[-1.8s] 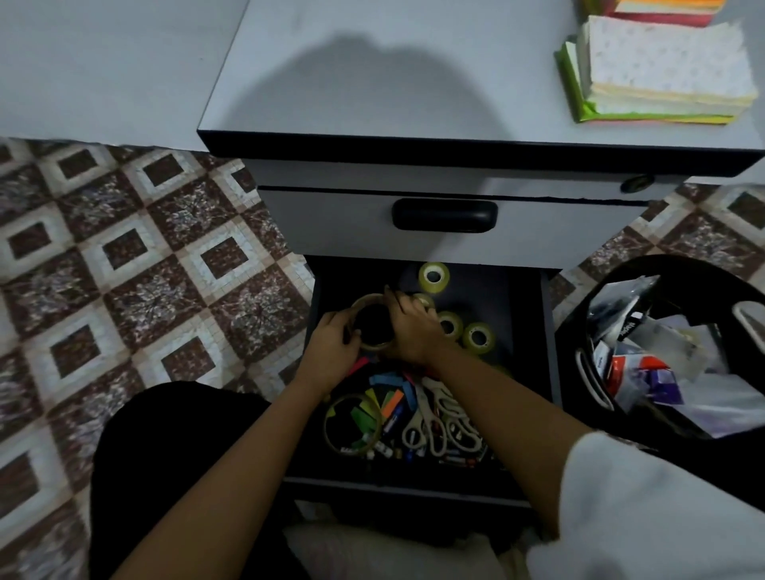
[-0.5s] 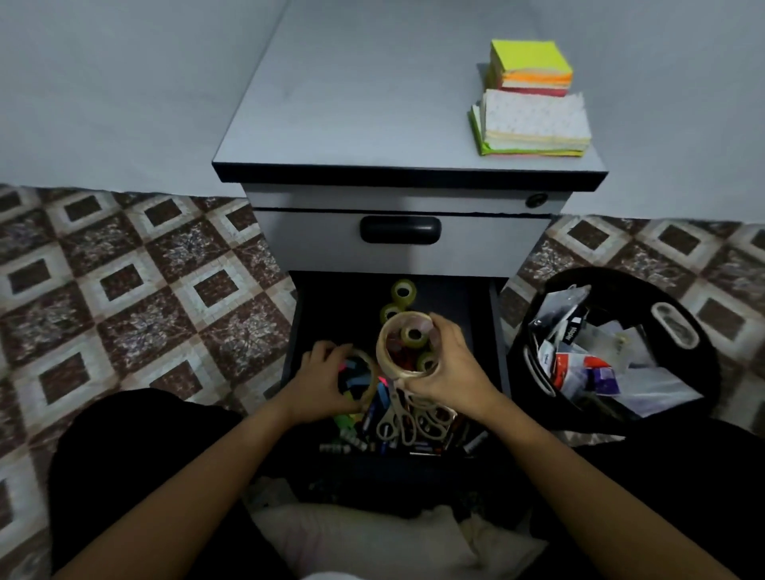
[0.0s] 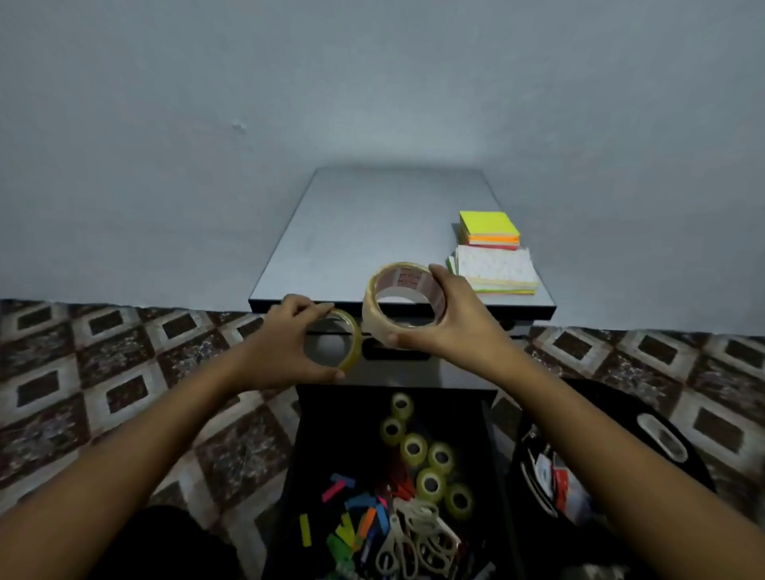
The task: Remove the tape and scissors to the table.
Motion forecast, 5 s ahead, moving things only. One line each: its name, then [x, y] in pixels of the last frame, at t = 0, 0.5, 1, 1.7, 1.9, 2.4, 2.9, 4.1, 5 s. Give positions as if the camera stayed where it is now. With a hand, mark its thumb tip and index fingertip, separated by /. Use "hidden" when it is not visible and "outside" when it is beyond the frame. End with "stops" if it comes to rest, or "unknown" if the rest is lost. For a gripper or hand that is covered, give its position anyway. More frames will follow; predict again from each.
wide cream masking tape roll: [404, 304] [358, 225] [348, 230] [346, 239] [337, 240] [326, 236] stops
large clear yellowish tape roll: [332, 342] [283, 232] [315, 205] [347, 214] [337, 213] [324, 213] stops
small yellow tape roll: [430, 483] [430, 483] [430, 483] [430, 483] [430, 483] [430, 483] [430, 483] [430, 483] [425, 468]
small yellow tape roll: [459, 500] [459, 500] [459, 500] [459, 500] [459, 500] [459, 500] [459, 500] hidden [457, 438]
left hand: [347, 382]/[336, 301] [307, 247]/[286, 205] [336, 214]/[318, 178] [320, 197]/[325, 214] [305, 218]/[315, 220] [288, 209]/[300, 212] [308, 326]/[318, 315] [402, 482]/[406, 468] [429, 480]/[420, 450]
right hand: [387, 334]/[411, 271] [340, 242]/[374, 210] [344, 236]/[378, 203] [360, 231]/[366, 215] [345, 226]/[352, 211] [333, 226]/[361, 206] [377, 352]/[387, 305] [461, 496]/[458, 478] [453, 456]/[460, 418]

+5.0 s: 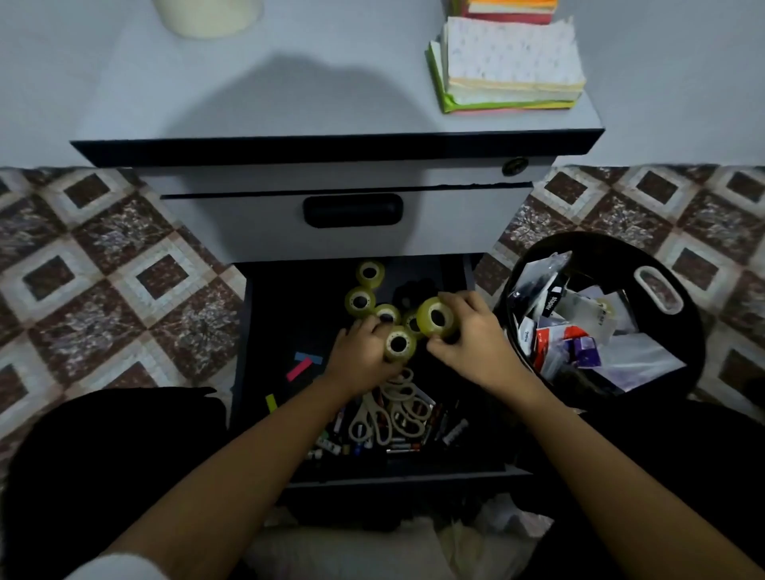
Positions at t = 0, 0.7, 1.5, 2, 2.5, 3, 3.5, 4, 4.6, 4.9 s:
small yellow tape roll: [399, 344] [210, 127] [167, 45] [174, 52] stops
small yellow tape roll: [436, 317] [294, 98] [231, 37] [239, 47] stops
small yellow tape roll: [386, 316] [386, 316] [386, 316] [386, 316] [390, 321] [382, 320] [343, 314] [204, 175] [164, 26] [164, 24]
small yellow tape roll: [412, 323] [412, 323] [412, 323] [412, 323] [412, 323] [415, 324] [402, 315] [312, 136] [234, 22] [233, 20]
left hand: [404, 358]/[393, 325] [235, 160]/[192, 94] [185, 54]/outside [335, 303]/[332, 272] [399, 334]/[392, 298] [389, 331]/[375, 299] [349, 332]/[341, 294] [226, 206]/[189, 116] [184, 32]/outside [186, 27]/outside
right hand: [431, 338]/[440, 293] [290, 132]/[298, 35] [224, 48]/outside [379, 293]/[378, 263] [418, 353]/[428, 324] [410, 337]/[428, 304] [392, 335]/[409, 293] [294, 173]/[319, 77] [214, 32]/outside [208, 29]/outside

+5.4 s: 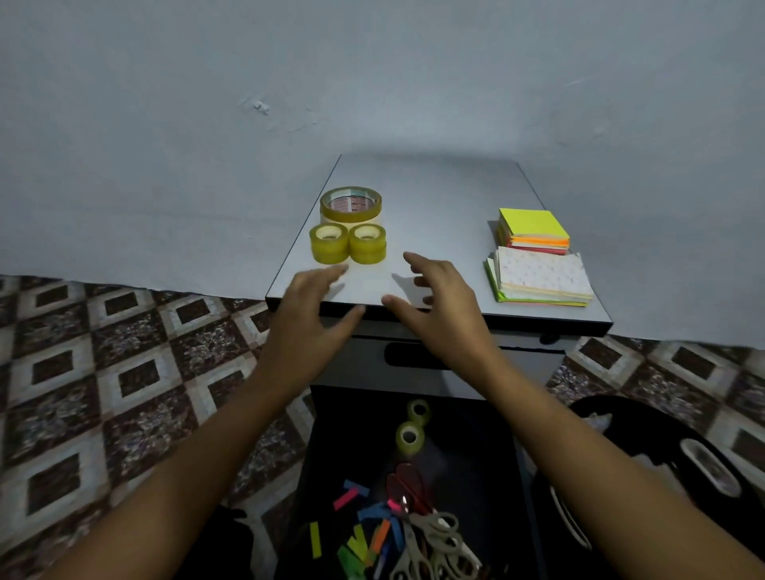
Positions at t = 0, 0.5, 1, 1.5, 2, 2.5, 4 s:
small yellow tape roll: [410, 438] [410, 438] [410, 437] [393, 439] [375, 444] [378, 395] [327, 227]
small yellow tape roll: [420, 411] [420, 411] [420, 411] [420, 410] [423, 424] [422, 384] [367, 227]
left hand: [360, 306]/[347, 262] [395, 451]/[389, 423] [422, 454]/[403, 420] [401, 453]/[386, 425] [384, 458]/[367, 432] [389, 414]/[368, 374] [344, 248]/[309, 204]
right hand: [383, 296]/[404, 248] [424, 470]/[436, 430] [434, 454]/[448, 427] [420, 430]/[440, 413] [415, 442]/[433, 427] [408, 405]/[428, 369] [368, 251]/[400, 215]

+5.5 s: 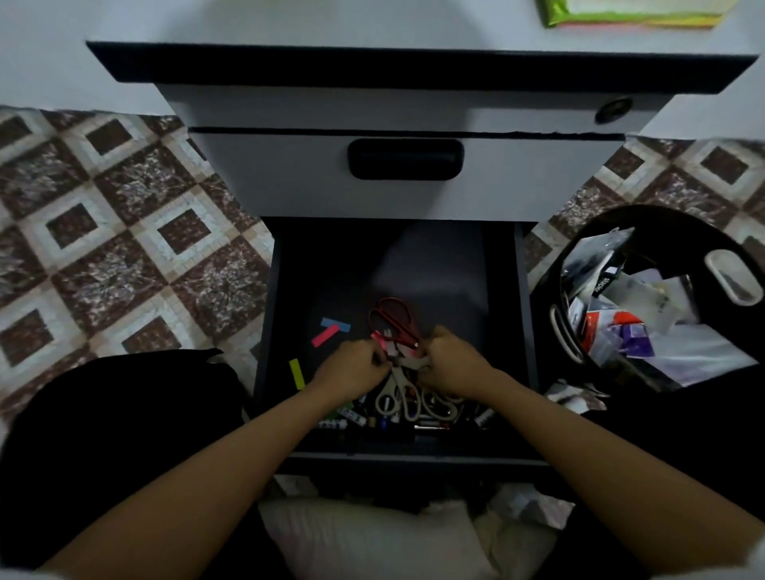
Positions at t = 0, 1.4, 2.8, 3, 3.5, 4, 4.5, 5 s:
cream-handled scissors: [397, 387] [373, 316] outside outside outside stops
cream-handled scissors: [417, 364] [456, 286] outside outside outside stops
cream-handled scissors: [439, 404] [439, 404] [439, 404] [439, 404] [439, 404] [439, 404] [426, 382] [448, 363]
red-handled scissors: [396, 326] [396, 326] [396, 326] [396, 326] [396, 326] [396, 326] [396, 326] [411, 328]
left hand: [387, 358]/[380, 365] [369, 329]/[366, 315] outside outside outside [388, 330]/[389, 313] [379, 363]/[385, 358] [399, 321]/[407, 308]
right hand: [416, 372]/[419, 354] [454, 281]/[445, 276] outside outside outside [450, 346]/[442, 323] [426, 375]/[432, 366] [436, 360]/[451, 376]

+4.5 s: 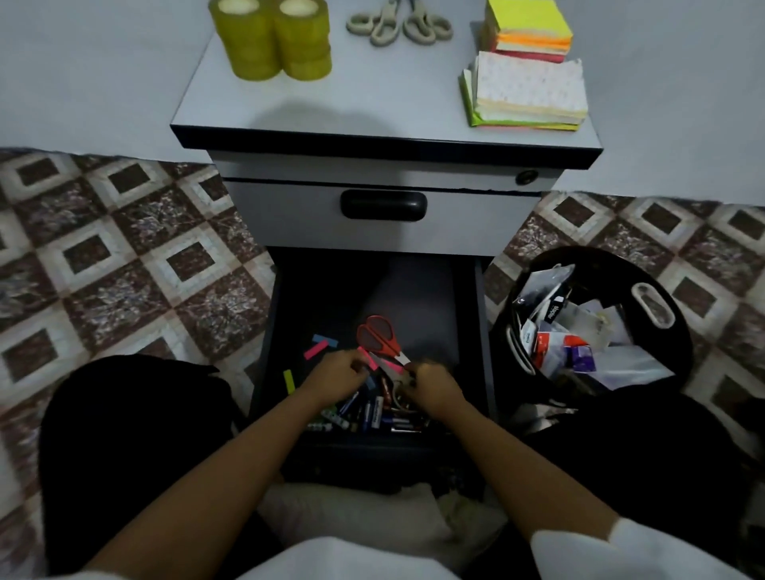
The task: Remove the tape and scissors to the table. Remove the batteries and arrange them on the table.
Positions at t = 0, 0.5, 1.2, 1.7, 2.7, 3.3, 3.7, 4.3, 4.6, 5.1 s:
cream-handled scissors: [402, 390] [420, 373] [444, 353] [452, 285] outside [429, 14] [431, 17] [431, 17] [431, 17] hidden
red-handled scissors: [382, 341] [391, 343] [382, 349] [352, 284] outside [392, 19] [386, 12] [386, 12] [386, 12] hidden
left hand: [361, 372]/[367, 369] [379, 336]/[387, 327] [374, 349]/[374, 340] [352, 292]/[360, 277] outside outside outside [359, 287]/[367, 275] [355, 345]/[356, 331] [371, 349]/[377, 344]
right hand: [401, 383]/[408, 377] [410, 370]/[423, 384] [444, 358]/[446, 353] [447, 292]/[450, 281] outside outside outside [427, 296]/[417, 291] [408, 364]/[404, 356] [406, 376]/[398, 374]

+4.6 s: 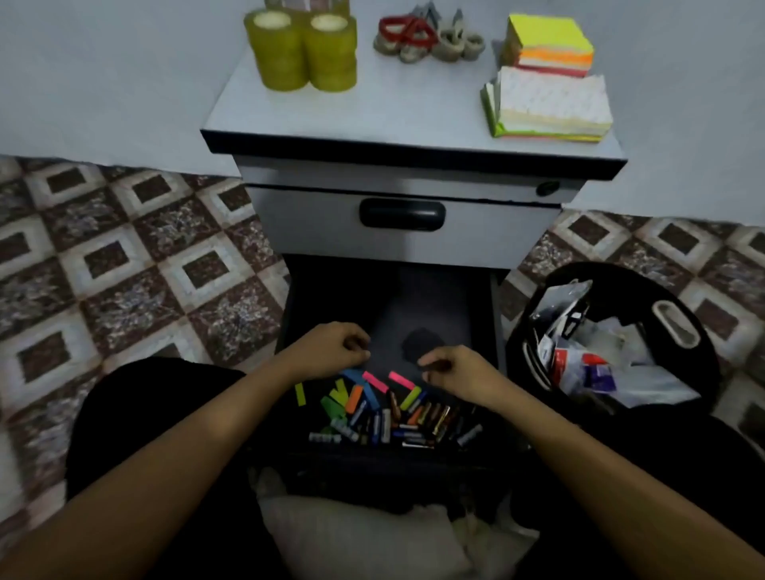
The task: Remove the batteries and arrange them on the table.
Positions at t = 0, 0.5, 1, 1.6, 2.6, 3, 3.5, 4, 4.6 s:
small bunch of blue batteries: hidden hidden hidden [429, 363] [411, 434] [409, 432] [404, 420] [399, 407] [411, 385]
white-labelled batteries: [386, 426] [386, 426] [386, 426] [385, 434] [361, 382] [364, 386] [367, 388] [374, 407] [379, 426]
left hand: [369, 353]/[370, 340] [384, 359]/[390, 355] [386, 390]/[394, 385] [382, 423]/[407, 414] [364, 381]/[366, 378] [366, 386]/[368, 383] [366, 388]/[370, 384] [380, 405]/[381, 405] [378, 426]/[377, 421]
right hand: [422, 375]/[417, 367] [419, 389]/[410, 386] [432, 414]/[423, 404] [426, 366]/[420, 359] [417, 436]/[419, 432] [415, 434]/[416, 430] [405, 419]/[394, 412] [397, 409]/[395, 408] [408, 390]/[408, 388]

